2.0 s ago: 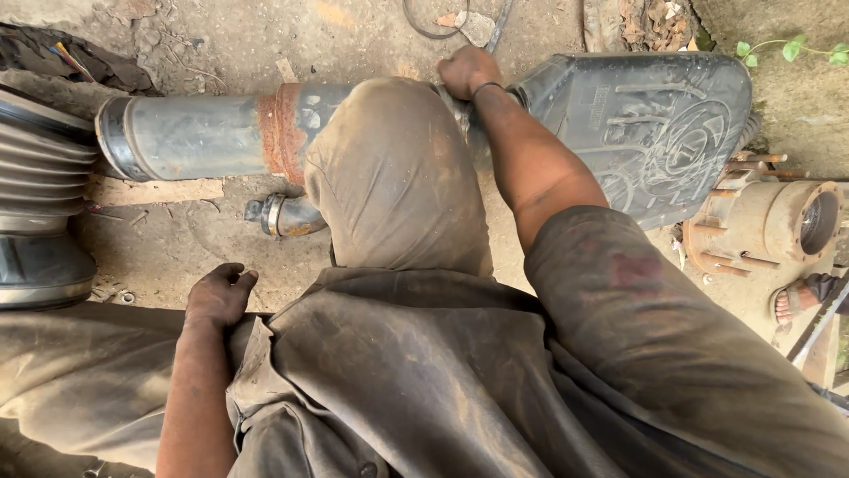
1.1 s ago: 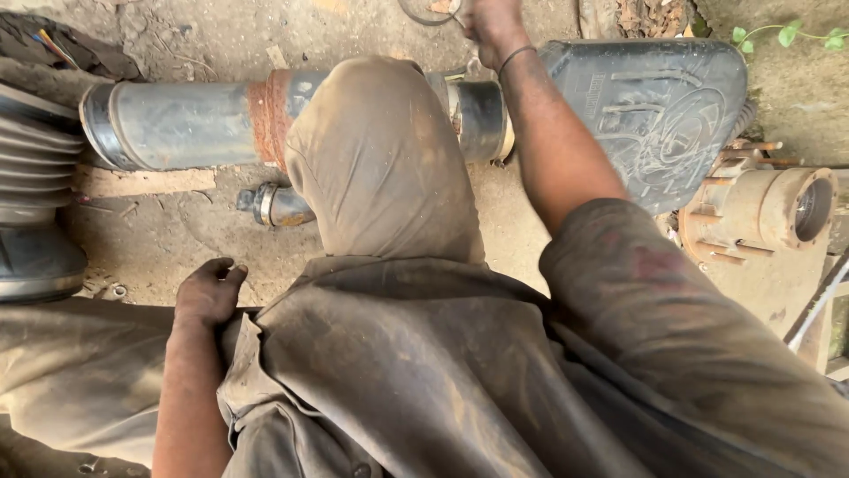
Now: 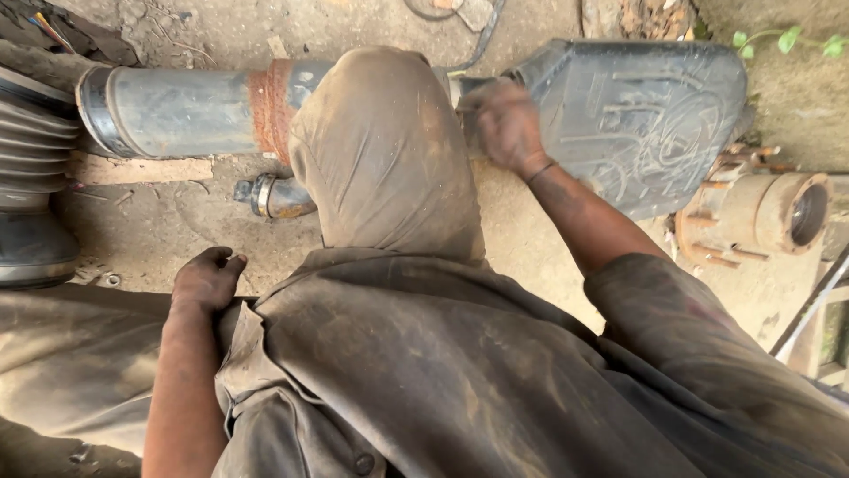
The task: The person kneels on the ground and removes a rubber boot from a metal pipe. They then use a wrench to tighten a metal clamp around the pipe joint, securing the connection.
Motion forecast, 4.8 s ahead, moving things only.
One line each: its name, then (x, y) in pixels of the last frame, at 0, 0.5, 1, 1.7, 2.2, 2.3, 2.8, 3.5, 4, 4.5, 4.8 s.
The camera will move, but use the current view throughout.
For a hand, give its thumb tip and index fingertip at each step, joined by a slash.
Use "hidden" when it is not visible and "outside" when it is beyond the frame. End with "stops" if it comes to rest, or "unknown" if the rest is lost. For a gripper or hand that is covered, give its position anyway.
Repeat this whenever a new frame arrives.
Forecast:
right hand: (489, 111)/(473, 102) (435, 39)/(445, 44) (384, 53)/(388, 44) (499, 14)/(500, 17) (362, 54)/(355, 53) (394, 69)/(389, 65) (430, 10)/(445, 26) (501, 8)/(503, 12) (386, 52)/(375, 47) unknown

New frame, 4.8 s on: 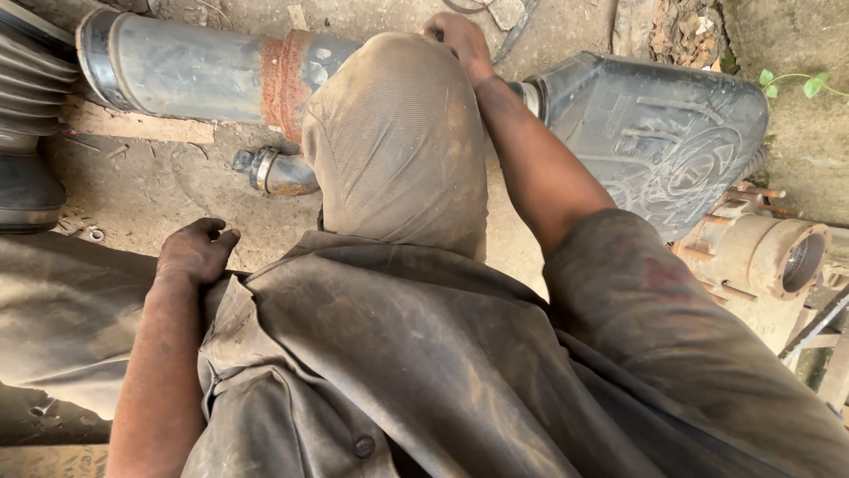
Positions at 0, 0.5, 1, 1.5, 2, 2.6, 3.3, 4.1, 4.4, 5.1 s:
small silver spanner: hidden hidden (514, 78) (503, 84) (492, 89) hidden hidden (499, 71) (496, 83) (500, 93)
left hand: (243, 227)/(224, 218) (239, 230)/(221, 222) (240, 227)/(222, 217) (241, 230)/(222, 219) (242, 228)/(222, 219) (245, 228)/(227, 220) (242, 226)/(224, 217) (124, 199)/(105, 187) (47, 165)/(20, 161) (203, 223)/(187, 211)
right hand: (420, 25)/(424, 32) (433, 53)/(421, 54) (494, 62)/(492, 62) (500, 72)/(496, 77) outside/(526, 5) (424, 46)/(417, 48) (433, 39)/(427, 45) outside/(500, 6) (518, 21)/(511, 26) (506, 73)/(499, 79)

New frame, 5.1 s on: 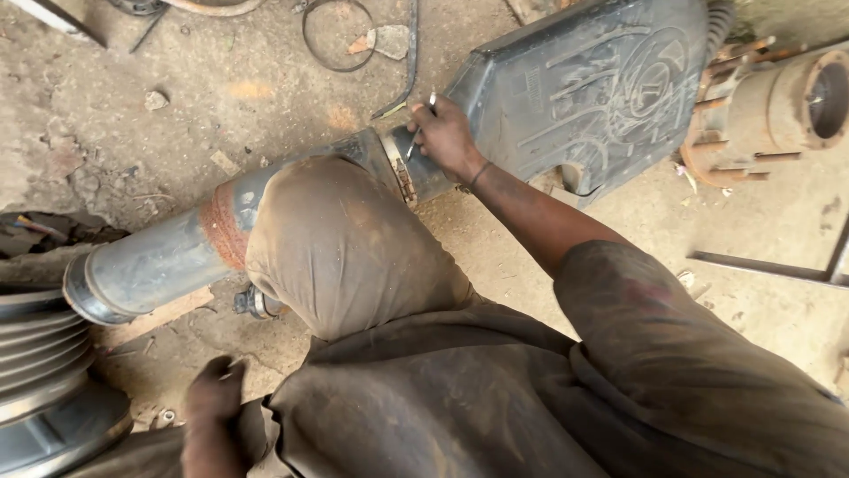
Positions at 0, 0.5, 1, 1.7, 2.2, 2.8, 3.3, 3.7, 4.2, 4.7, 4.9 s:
small silver spanner: (421, 127) (415, 139) (410, 144) (404, 149) (402, 149) (399, 149) (400, 146) (401, 143) (413, 137) (415, 135) (401, 129)
left hand: (240, 362)/(225, 357) (252, 358)/(236, 355) (258, 359)/(243, 354) (262, 357)/(247, 353) (264, 356)/(250, 352) (263, 357)/(249, 354) (265, 360)/(251, 357) (269, 358)/(255, 352) stops
right hand: (415, 109)/(413, 116) (413, 116)/(411, 124) (353, 127)/(366, 129) (409, 108)/(403, 95) (335, 145)/(318, 149) (380, 95)/(379, 89) (357, 150)/(345, 152) (393, 42)/(386, 51) (423, 73)/(418, 76) (416, 83)/(414, 85) (378, 85)/(373, 89)

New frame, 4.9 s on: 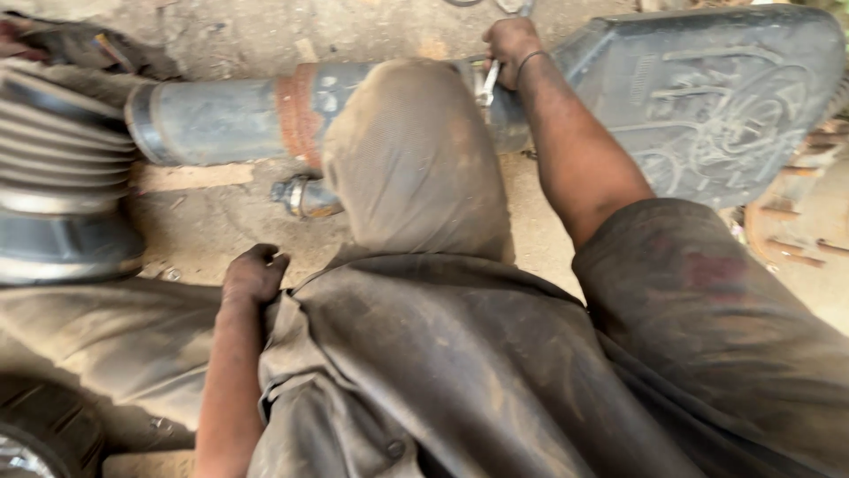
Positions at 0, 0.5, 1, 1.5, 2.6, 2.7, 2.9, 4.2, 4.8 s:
left hand: (289, 254)/(275, 246) (299, 236)/(287, 228) (296, 230)/(293, 229) (306, 227)/(298, 225) (302, 234)/(291, 227) (299, 224)/(290, 219) (255, 193)/(236, 166) (62, 430)/(66, 446) (55, 420)/outside
right hand: (486, 26)/(480, 28) (482, 10)/(482, 17) outside (517, 41)/(525, 53) outside outside (176, 49)/(173, 47) (169, 226)/(181, 212) (200, 243)/(205, 225)

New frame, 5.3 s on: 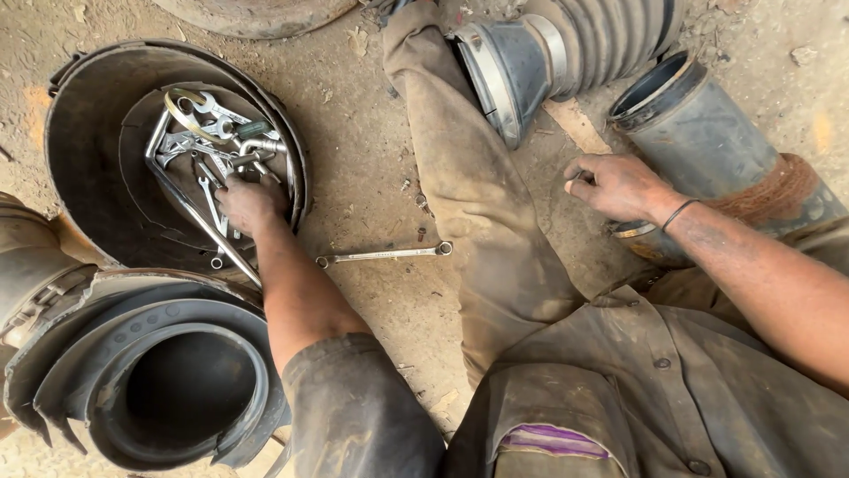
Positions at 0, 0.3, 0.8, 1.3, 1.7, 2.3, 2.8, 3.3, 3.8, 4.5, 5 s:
L-shaped socket wrench handle: (264, 146) (264, 146) (157, 158) (606, 220) (600, 259) (692, 231) (628, 248) (603, 255) (690, 233) (746, 324) outside
short chrome socket: (243, 161) (247, 163) (364, 177) (564, 200) (407, 184) (214, 165) hidden hidden hidden hidden hidden
long chrome socket: hidden hidden hidden hidden hidden hidden hidden hidden (524, 225) (657, 287) (825, 304)
left hand: (275, 170)/(231, 172) (281, 172)/(245, 190) (215, 158)/(229, 168) (617, 264)/(599, 234) (576, 263)/(586, 231) (220, 138)/(182, 165) (289, 143)/(292, 148) (257, 149)/(253, 150) (478, 207)/(498, 213) (605, 269)/(615, 265) (691, 213)/(689, 218)
right hand: (570, 190)/(571, 176) (566, 191)/(567, 178) (561, 182)/(561, 167) (585, 234)/(599, 227) (589, 269)/(606, 268) (657, 244)/(686, 253) (598, 261)/(634, 262) (578, 268)/(598, 256) (661, 248)/(661, 232) (709, 343)/(731, 297) outside

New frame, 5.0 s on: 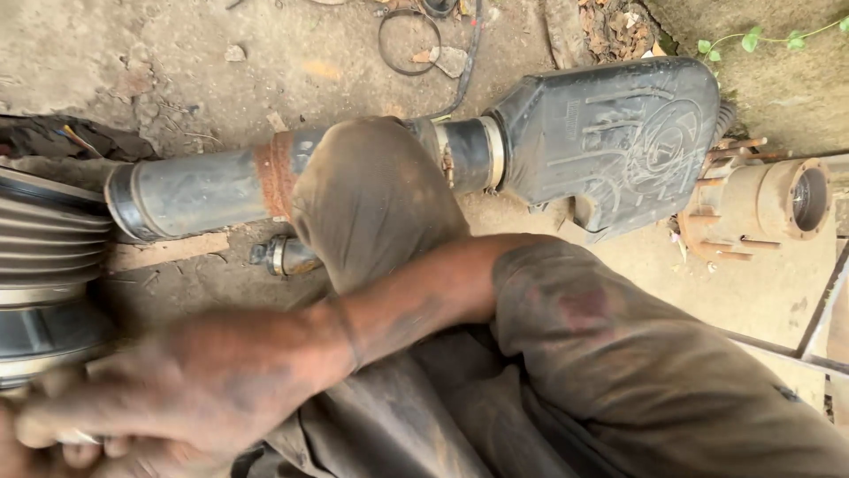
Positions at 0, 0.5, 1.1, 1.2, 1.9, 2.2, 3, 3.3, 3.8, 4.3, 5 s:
L-shaped socket wrench handle: (80, 437) (459, 91) (445, 106) (443, 113) (469, 85) (455, 80) (487, 87) (455, 78) (374, 93) (456, 71) (488, 78)
long chrome socket: (341, 235) (459, 123) (446, 135) (445, 143) (443, 145) (444, 145) (454, 137) (451, 135) (451, 120) (452, 105) (457, 133)
left hand: (48, 396)/(66, 389) (176, 316)/(182, 321) (211, 325)/(203, 329) (212, 323)/(204, 328) (222, 324)/(210, 325) (230, 322)/(216, 323) (248, 317)/(235, 317) (251, 318)/(237, 317) (254, 316)/(239, 315) stops
right hand: outside/(30, 448) (450, 86)/(464, 91) (440, 99)/(463, 102) (442, 102)/(462, 104) (482, 38)/(486, 34) (440, 49)/(453, 49) (508, 63)/(498, 72) (466, 50)/(463, 58) (381, 86)/(384, 90) (453, 50)/(453, 66) (512, 47)/(500, 59)

